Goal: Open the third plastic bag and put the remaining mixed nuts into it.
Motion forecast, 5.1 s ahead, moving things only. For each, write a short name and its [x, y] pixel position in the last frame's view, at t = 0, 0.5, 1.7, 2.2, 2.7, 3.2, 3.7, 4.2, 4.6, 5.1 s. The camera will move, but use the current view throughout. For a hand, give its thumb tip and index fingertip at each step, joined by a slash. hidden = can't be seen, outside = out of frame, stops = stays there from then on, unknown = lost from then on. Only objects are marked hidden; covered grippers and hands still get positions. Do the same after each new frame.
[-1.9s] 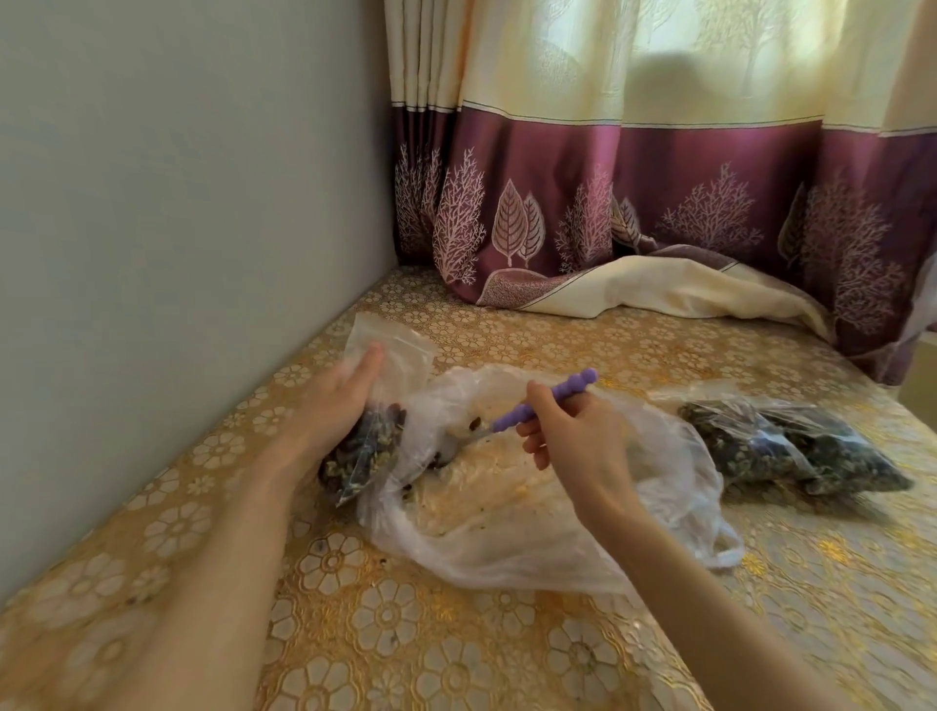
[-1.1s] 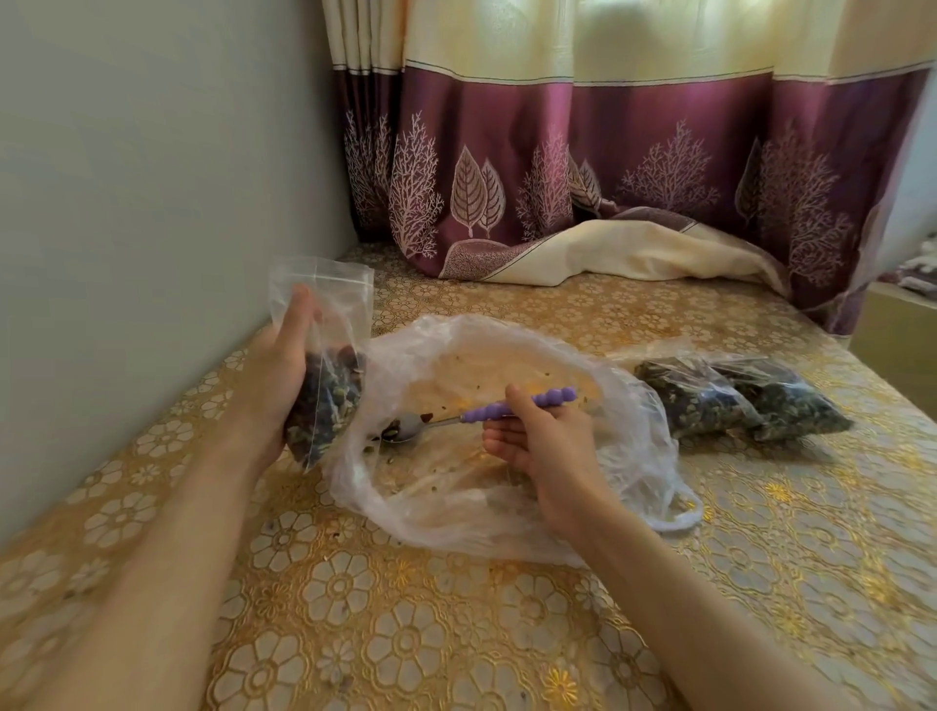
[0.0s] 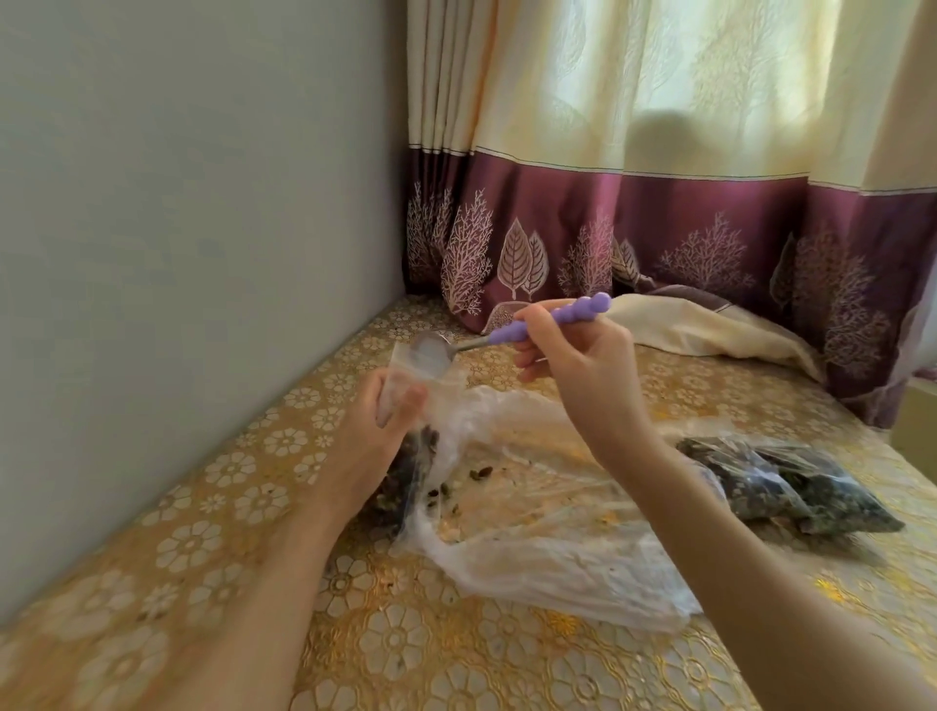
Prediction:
small clear zip bag of mixed nuts: [404, 447] [395, 439] [399, 423] [395, 405] [384, 400] [407, 403] [401, 421] [443, 460] [442, 452] [381, 426]
metal spoon with purple handle: [512, 331] [587, 442] [525, 470] [523, 472] [516, 477] [506, 472] [574, 427] [604, 357] [577, 360] [560, 448]
left hand: [424, 385]/[424, 390] [407, 377]/[410, 380] [397, 352]/[394, 368] [383, 330]/[378, 346] [356, 323]/[363, 351] [394, 328]/[386, 331] [397, 350]/[386, 352] [476, 398]/[447, 393] [464, 389]/[448, 379] [375, 346]/[374, 349]
right hand: [531, 307]/[506, 334] [614, 402]/[587, 440] [551, 436]/[532, 469] [552, 443]/[523, 470] [543, 455]/[526, 474] [531, 441]/[510, 478] [603, 406]/[582, 428] [639, 330]/[602, 358] [601, 343]/[577, 359] [578, 402]/[564, 449]

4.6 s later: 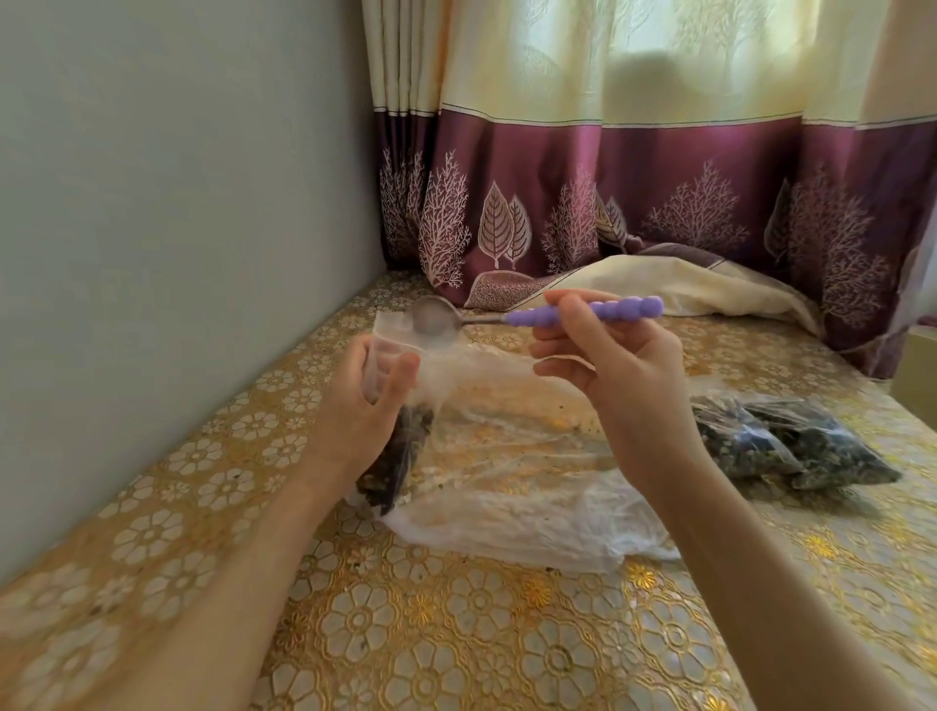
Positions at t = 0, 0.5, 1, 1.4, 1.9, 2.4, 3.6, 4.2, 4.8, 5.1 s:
small clear zip bag of mixed nuts: [401, 425] [339, 403] [354, 422] [355, 420] [388, 449] [395, 432] [375, 409] [368, 422] [413, 440] [413, 440]
metal spoon with purple handle: [534, 317] [531, 415] [500, 433] [474, 441] [589, 323] [566, 310] [694, 346] [668, 322] [709, 357] [722, 342]
large white plastic carrier bag: [523, 459] [523, 459] [523, 459] [523, 459] [523, 459] [523, 459] [553, 444] [550, 444] [590, 476] [595, 459]
left hand: [415, 356]/[410, 350] [325, 318]/[332, 323] [350, 335]/[364, 347] [347, 339]/[368, 355] [430, 373]/[416, 370] [413, 359]/[407, 358] [365, 324]/[363, 344] [393, 367]/[354, 351] [562, 375]/[588, 358] [658, 491]/[661, 484]
right hand: [562, 297]/[532, 315] [549, 366]/[535, 416] [521, 389]/[498, 441] [498, 401]/[477, 446] [625, 287]/[581, 325] [602, 286]/[574, 300] [700, 369]/[704, 375] [685, 336]/[672, 336] [675, 381]/[715, 398] [695, 374]/[738, 376]

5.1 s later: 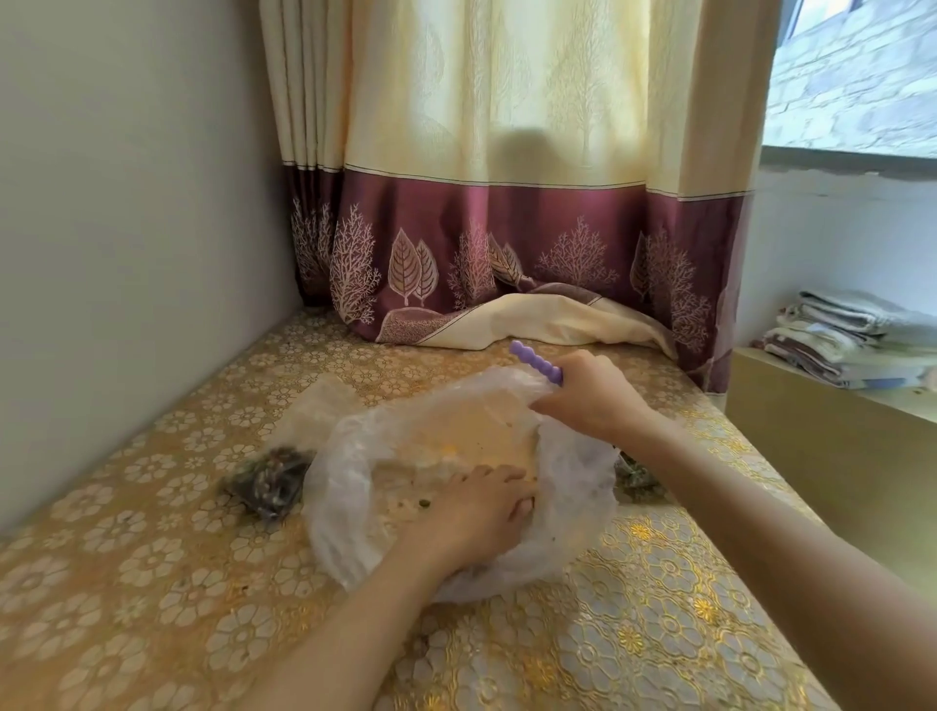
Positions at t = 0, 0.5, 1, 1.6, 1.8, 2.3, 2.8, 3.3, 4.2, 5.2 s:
metal spoon with purple handle: [556, 375] [559, 386] [569, 357] [548, 336] [582, 368] [495, 442] [424, 482] [493, 452] [544, 425] [541, 410]
large white plastic carrier bag: [461, 476] [456, 481] [455, 479] [461, 473] [475, 483] [471, 502] [482, 482] [483, 485] [481, 490] [464, 493]
left hand: [521, 499]/[528, 493] [521, 486]/[532, 485] [487, 524]/[496, 465] [501, 536]/[478, 459] [444, 454]/[451, 434] [368, 447]/[362, 407] [405, 383]/[434, 368] [474, 552]/[463, 484] [470, 569]/[461, 559] [509, 585]/[492, 523]
right hand: [542, 401]/[565, 402] [545, 411]/[561, 414] [532, 384]/[541, 384] [505, 367]/[510, 341] [546, 414]/[563, 399] [507, 442]/[484, 451] [426, 490]/[391, 481] [490, 459]/[470, 470] [504, 414]/[486, 417] [526, 351]/[510, 417]

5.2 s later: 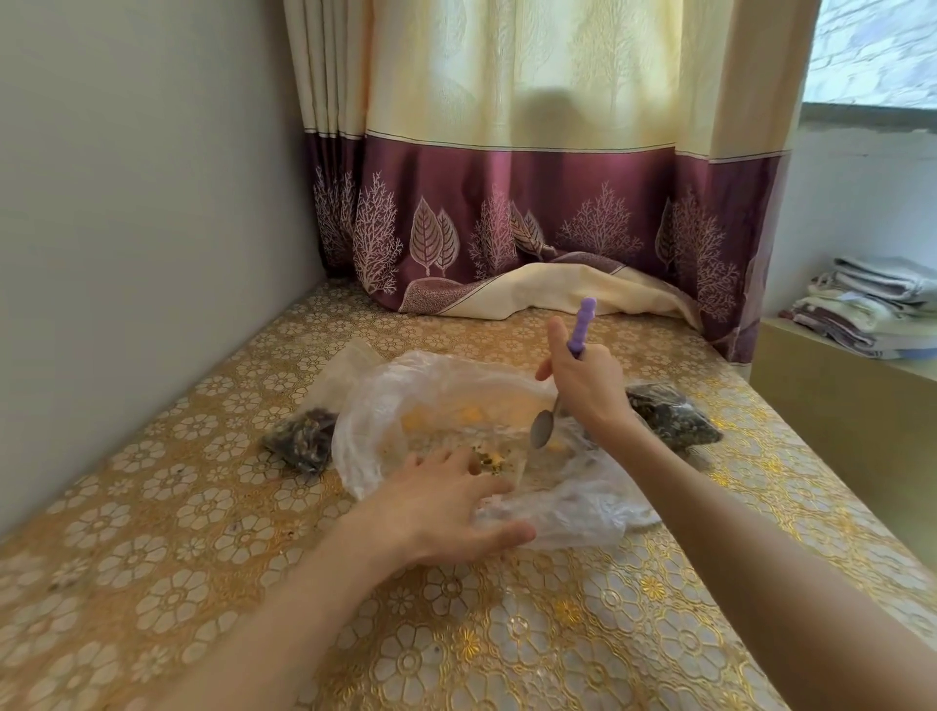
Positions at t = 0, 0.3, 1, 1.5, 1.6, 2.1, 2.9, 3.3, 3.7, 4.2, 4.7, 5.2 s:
small clear zip bag of mixed nuts: [313, 424] [313, 424] [313, 424] [313, 424] [313, 424] [313, 424] [330, 414] [273, 353] [457, 430] [437, 451] stops
metal spoon with purple handle: [567, 372] [596, 382] [606, 326] [619, 344] [629, 331] [604, 356] [606, 446] [600, 460] [601, 462] [579, 441] [578, 443] [548, 427]
large white plastic carrier bag: [490, 452] [492, 450] [489, 428] [494, 435] [493, 434] [501, 449] stops
left hand: [537, 533]/[518, 480] [553, 559]/[529, 493] [576, 519]/[545, 466] [580, 532]/[552, 480] [579, 533]/[549, 472] [579, 523]/[577, 479] [374, 424]/[311, 359] [304, 351]/[292, 354] [482, 434]/[467, 423] [444, 430]/[428, 410] stops
right hand: [553, 314]/[535, 380] [573, 324]/[574, 373] [592, 355]/[592, 363] [578, 369]/[614, 374] [581, 332]/[612, 365] [620, 291]/[588, 343] [625, 406]/[591, 448] [622, 420]/[589, 462] [620, 424]/[587, 464] [589, 408]/[568, 445] [590, 414]/[567, 445] [549, 404]/[535, 427]

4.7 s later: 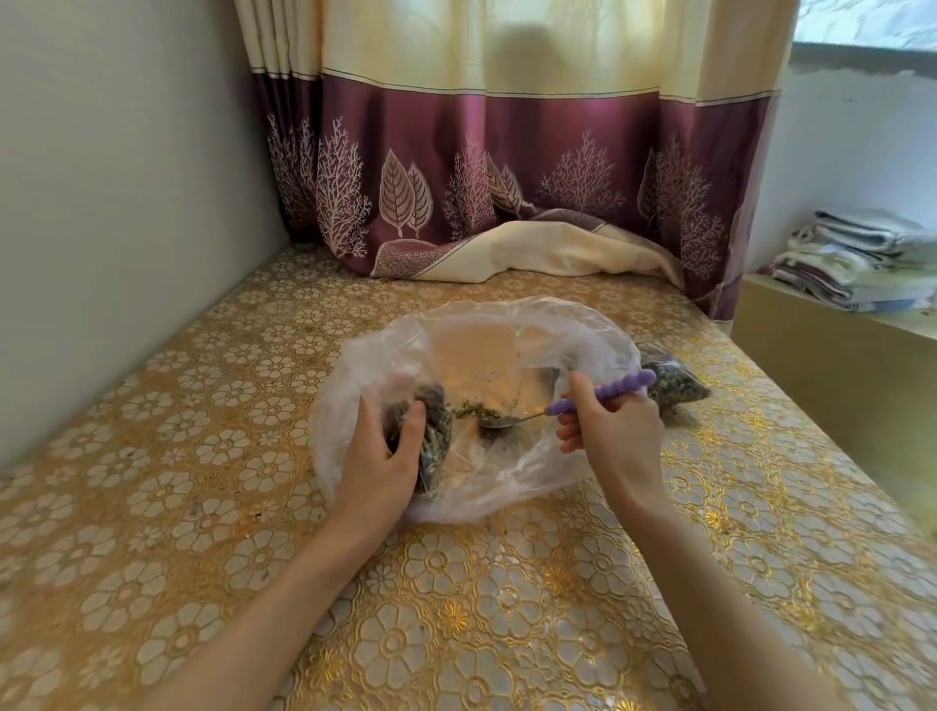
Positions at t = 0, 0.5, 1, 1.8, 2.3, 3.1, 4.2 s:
small clear zip bag of mixed nuts: [413, 416] [412, 417] [414, 416] [423, 417] [409, 396] [390, 408] [390, 411]
metal spoon with purple handle: [565, 405] [533, 390] [529, 386] [522, 320] [572, 289] [530, 402] [492, 362]
left hand: [421, 399]/[407, 386] [420, 399]/[406, 381] [421, 401]/[403, 384] [443, 411]/[405, 396] [432, 387]/[408, 376] [404, 392]/[381, 406] [400, 392]/[378, 406]
right hand: [577, 374]/[554, 408] [534, 366]/[520, 391] [533, 370]/[518, 386] [529, 297]/[513, 309] [594, 262]/[562, 288] [541, 391]/[522, 404] [493, 353]/[485, 361]

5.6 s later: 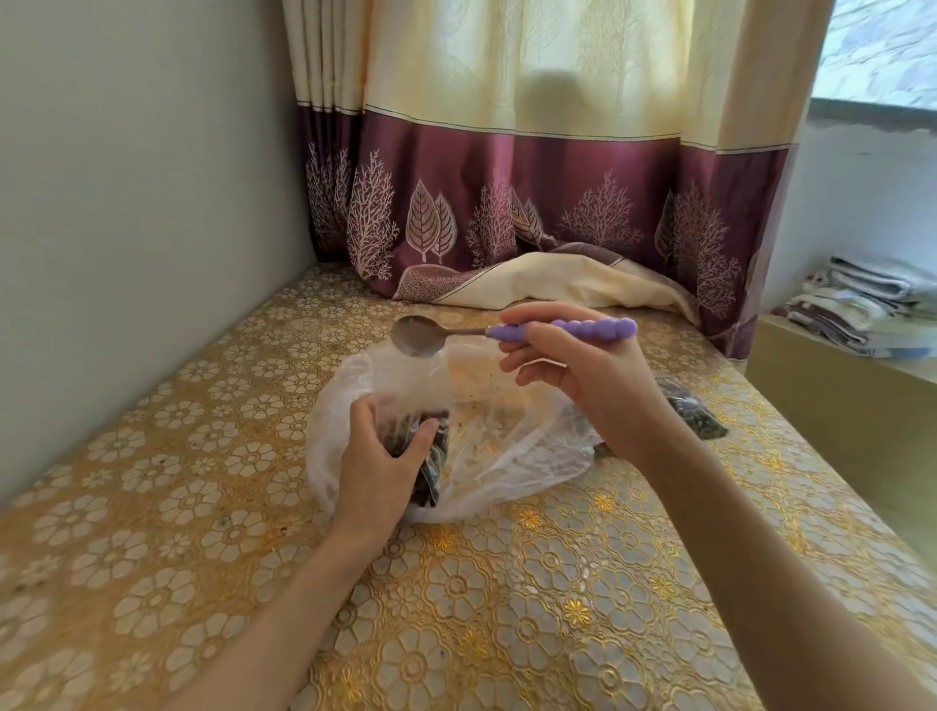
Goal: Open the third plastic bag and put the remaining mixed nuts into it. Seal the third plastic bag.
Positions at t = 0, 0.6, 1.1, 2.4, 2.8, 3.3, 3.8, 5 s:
small clear zip bag of mixed nuts: [413, 431] [386, 393] [373, 312] [485, 441] [506, 457] [474, 460] [498, 439] [489, 448]
metal spoon with purple handle: [511, 333] [529, 390] [474, 378] [486, 388] stops
large white plastic carrier bag: [457, 425] [432, 388] [423, 365] stops
left hand: [433, 416]/[395, 394] [404, 381]/[377, 363] [389, 305]/[367, 291] [517, 455]/[510, 435] [496, 425]/[492, 416] [496, 414]/[491, 399] [465, 391]/[463, 382] [457, 372]/[456, 380]
right hand: [526, 325]/[503, 317] [549, 382]/[519, 394] [495, 380]/[488, 393] [505, 459]/[493, 425] [532, 448]/[529, 448] [499, 458]/[494, 444] [524, 445]/[533, 445] [532, 440]/[528, 429]

